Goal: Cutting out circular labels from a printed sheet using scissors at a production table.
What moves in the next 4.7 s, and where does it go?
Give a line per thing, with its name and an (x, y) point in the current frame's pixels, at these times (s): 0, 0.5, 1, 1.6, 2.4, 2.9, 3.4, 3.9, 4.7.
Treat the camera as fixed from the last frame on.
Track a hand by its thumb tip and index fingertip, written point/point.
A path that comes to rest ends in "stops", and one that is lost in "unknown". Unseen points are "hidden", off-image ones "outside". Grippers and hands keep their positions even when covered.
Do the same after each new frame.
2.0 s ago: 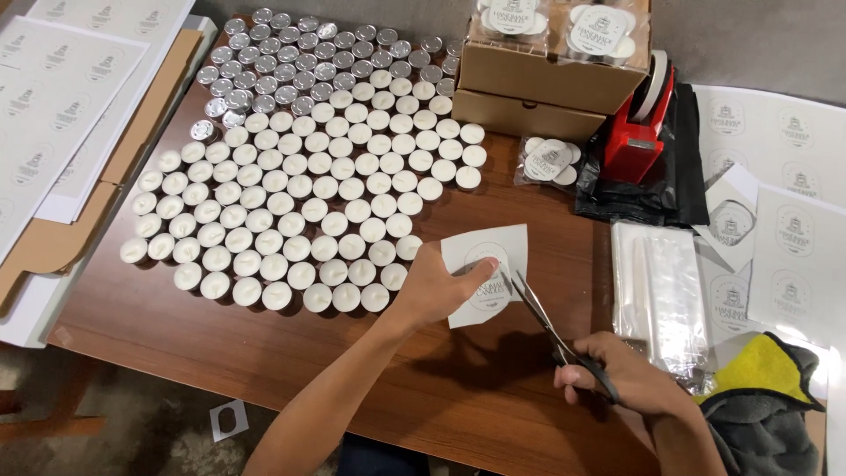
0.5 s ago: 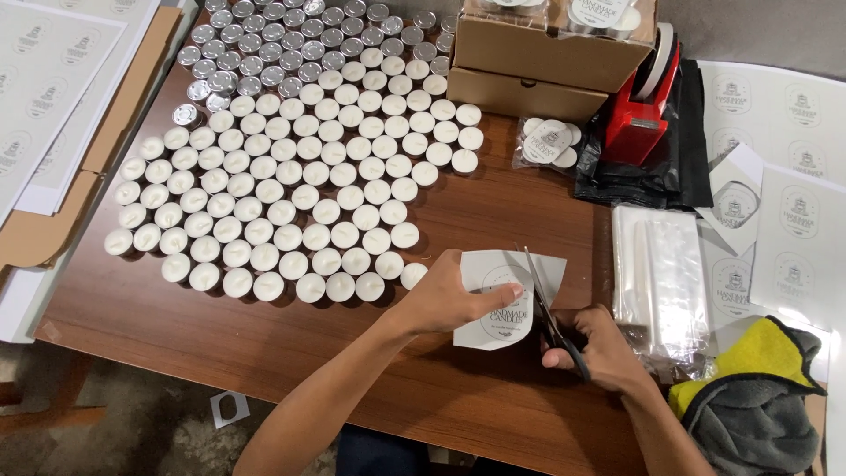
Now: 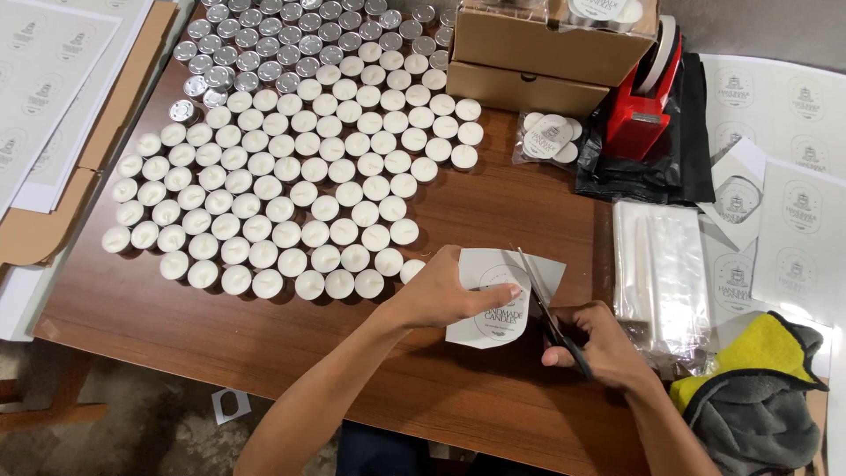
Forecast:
black-handled scissors: (550, 320) (547, 321) (545, 327) (559, 300) (559, 302) (556, 302) (557, 301) (547, 303) (549, 302)
printed paper candle label: (497, 301) (492, 307) (488, 311) (527, 268) (513, 267) (511, 269) (518, 258) (504, 260) (507, 264)
left hand: (518, 294)/(509, 300) (515, 302)/(502, 307) (509, 307)/(498, 306) (525, 285)/(533, 270) (513, 277)/(510, 285) (513, 278)/(507, 288) (516, 299)/(528, 251) (531, 268)/(532, 265) (535, 276)/(536, 270)
right hand: (542, 358)/(560, 359) (535, 362)/(564, 360) (534, 364)/(562, 357) (534, 331)/(543, 338) (543, 341)/(558, 348) (539, 340)/(556, 349) (536, 335)/(536, 336) (527, 339)/(544, 344) (533, 338)/(543, 345)

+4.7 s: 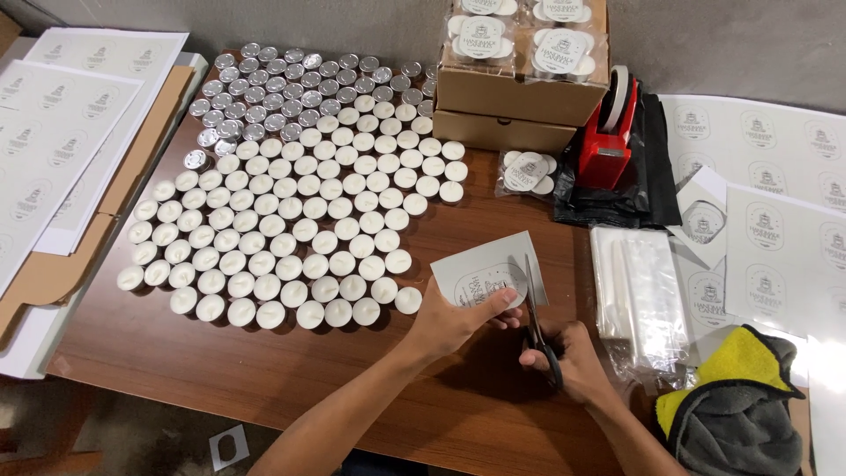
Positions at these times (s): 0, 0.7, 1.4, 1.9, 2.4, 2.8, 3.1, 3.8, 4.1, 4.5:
printed paper candle label: (489, 286) (483, 287) (480, 291) (477, 294) (472, 300) (471, 301) (479, 293) stops
left hand: (514, 295)/(516, 290) (509, 300)/(508, 288) (506, 307)/(503, 296) (503, 313)/(501, 301) (495, 319)/(494, 306) (492, 323)/(490, 312) (482, 288)/(461, 269) (511, 293)/(513, 299) (506, 292)/(508, 297) (506, 296)/(502, 307)
right hand: (518, 355)/(531, 363) (518, 357)/(535, 364) (515, 359)/(536, 365) (514, 361)/(535, 366) (512, 366)/(549, 363) (512, 368)/(552, 363) (512, 363)/(531, 365) (512, 360)/(510, 345) (512, 358)/(540, 363) (511, 360)/(539, 363)

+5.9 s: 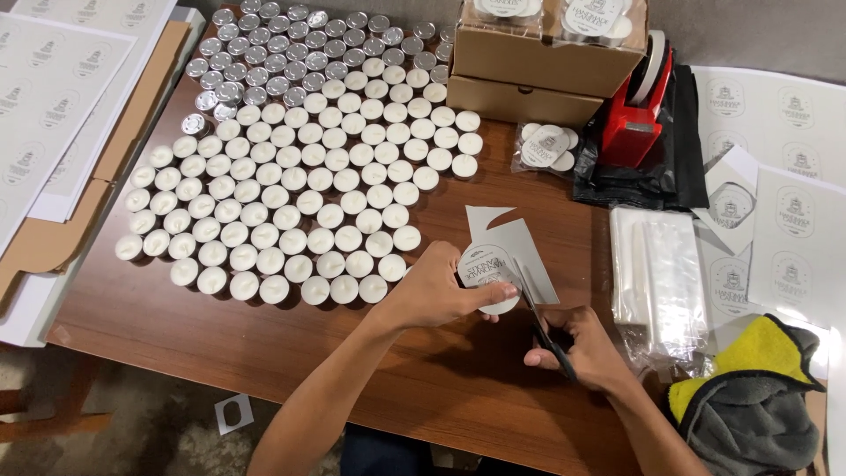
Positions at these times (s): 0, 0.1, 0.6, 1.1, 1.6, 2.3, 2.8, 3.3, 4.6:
black-handled scissors: (538, 320) (537, 321) (548, 311) (543, 314) (547, 318) (542, 317) (550, 308) stops
printed paper candle label: (489, 278) (489, 278) (502, 259) (497, 260) (505, 268) (502, 266) (521, 264) (519, 261) (516, 272)
left hand: (516, 291)/(488, 312) (516, 290)/(480, 310) (529, 273)/(535, 268) (523, 280)/(525, 285) (529, 289)/(529, 295) (526, 287)/(518, 308) (546, 282)/(536, 304) (538, 252)/(542, 265) (535, 266)/(499, 310)
right hand: (523, 355)/(549, 352) (524, 355)/(548, 352) (525, 344)/(540, 348) (523, 349)/(543, 350) (530, 352)/(537, 350) (522, 347)/(538, 348) (531, 340)/(543, 346) stops

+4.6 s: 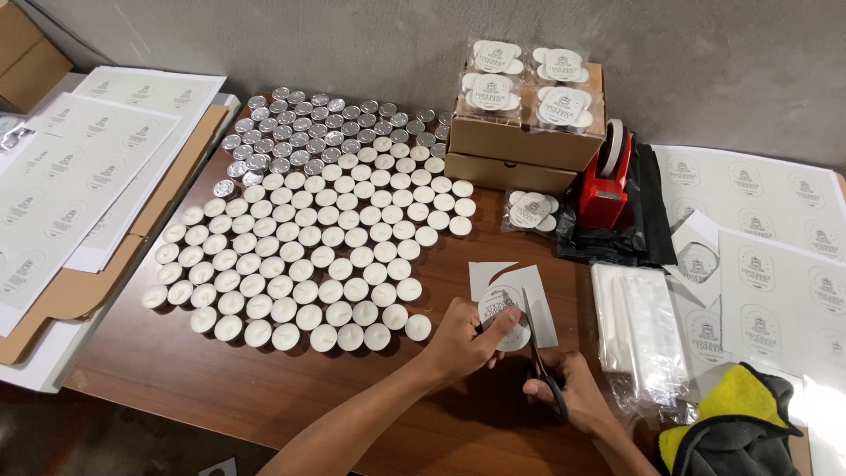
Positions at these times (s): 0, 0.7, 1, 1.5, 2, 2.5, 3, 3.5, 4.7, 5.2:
printed paper candle label: (505, 319) (508, 323) (509, 325) (510, 330) (488, 310) (484, 308) (500, 330) (505, 335) (481, 306) (488, 320)
left hand: (521, 313)/(491, 353) (525, 320)/(501, 358) (526, 323)/(500, 360) (528, 326)/(500, 360) (502, 302)/(508, 320) (502, 301)/(475, 330) (519, 327)/(503, 356) (525, 332)/(515, 365) (492, 288)/(499, 302) (505, 302)/(510, 289)
right hand: (520, 383)/(534, 396) (522, 383)/(530, 391) (523, 382)/(534, 397) (526, 384)/(539, 397) (516, 390)/(542, 401) (538, 389)/(551, 410) (528, 393)/(545, 402) (539, 395)/(545, 384) (544, 393)/(554, 411) (541, 395)/(559, 416)

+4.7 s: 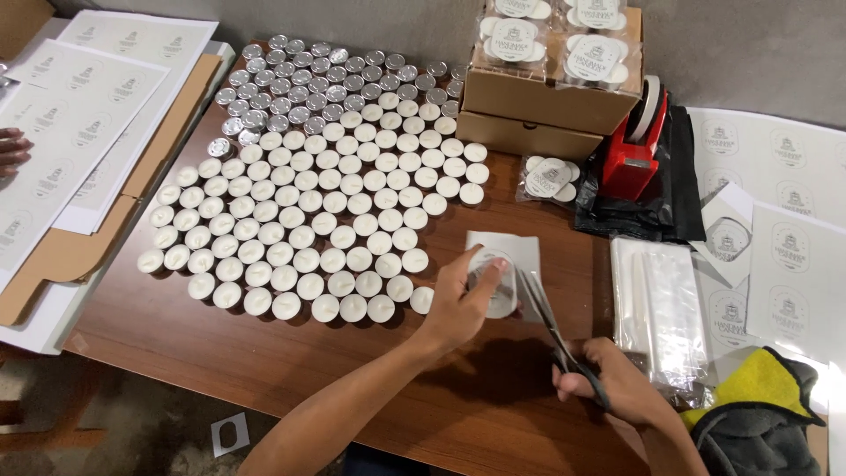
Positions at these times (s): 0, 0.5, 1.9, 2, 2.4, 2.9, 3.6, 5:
printed paper candle label: (493, 283) (500, 298) (512, 315) (513, 315) (510, 317) (512, 317) (510, 324) (513, 292)
left hand: (506, 264)/(513, 279) (520, 280)/(525, 265) (536, 303)/(518, 327) (535, 303)/(515, 326) (536, 307)/(529, 323) (538, 308)/(533, 321) (538, 317)/(534, 331) (543, 300)/(544, 312)
right hand: (556, 376)/(564, 392) (553, 377)/(569, 397) (549, 377)/(554, 382) (550, 378)/(555, 381) (552, 379)/(562, 369) (553, 379)/(560, 359) (554, 385)/(568, 374) (532, 361)/(560, 366)

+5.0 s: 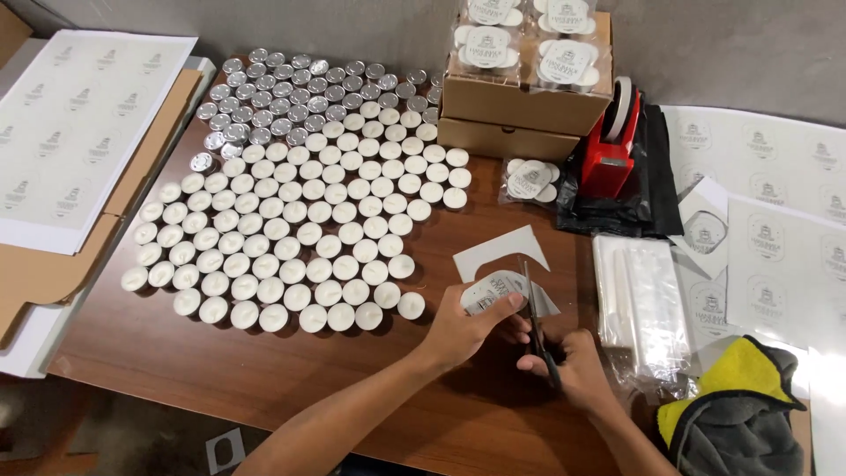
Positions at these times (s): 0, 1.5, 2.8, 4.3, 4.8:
black-handled scissors: (535, 327) (542, 334) (538, 343) (555, 298) (539, 273)
printed paper candle label: (496, 294) (493, 301) (485, 311) (486, 317) (482, 310)
left hand: (524, 300)/(526, 312) (520, 312)/(512, 335) (507, 329)/(488, 349) (484, 328)/(484, 327) (479, 319)/(480, 321)
right hand: (519, 361)/(547, 365) (522, 367)/(545, 376) (525, 378)/(562, 376) (565, 336)/(580, 320) (520, 321)/(530, 282)

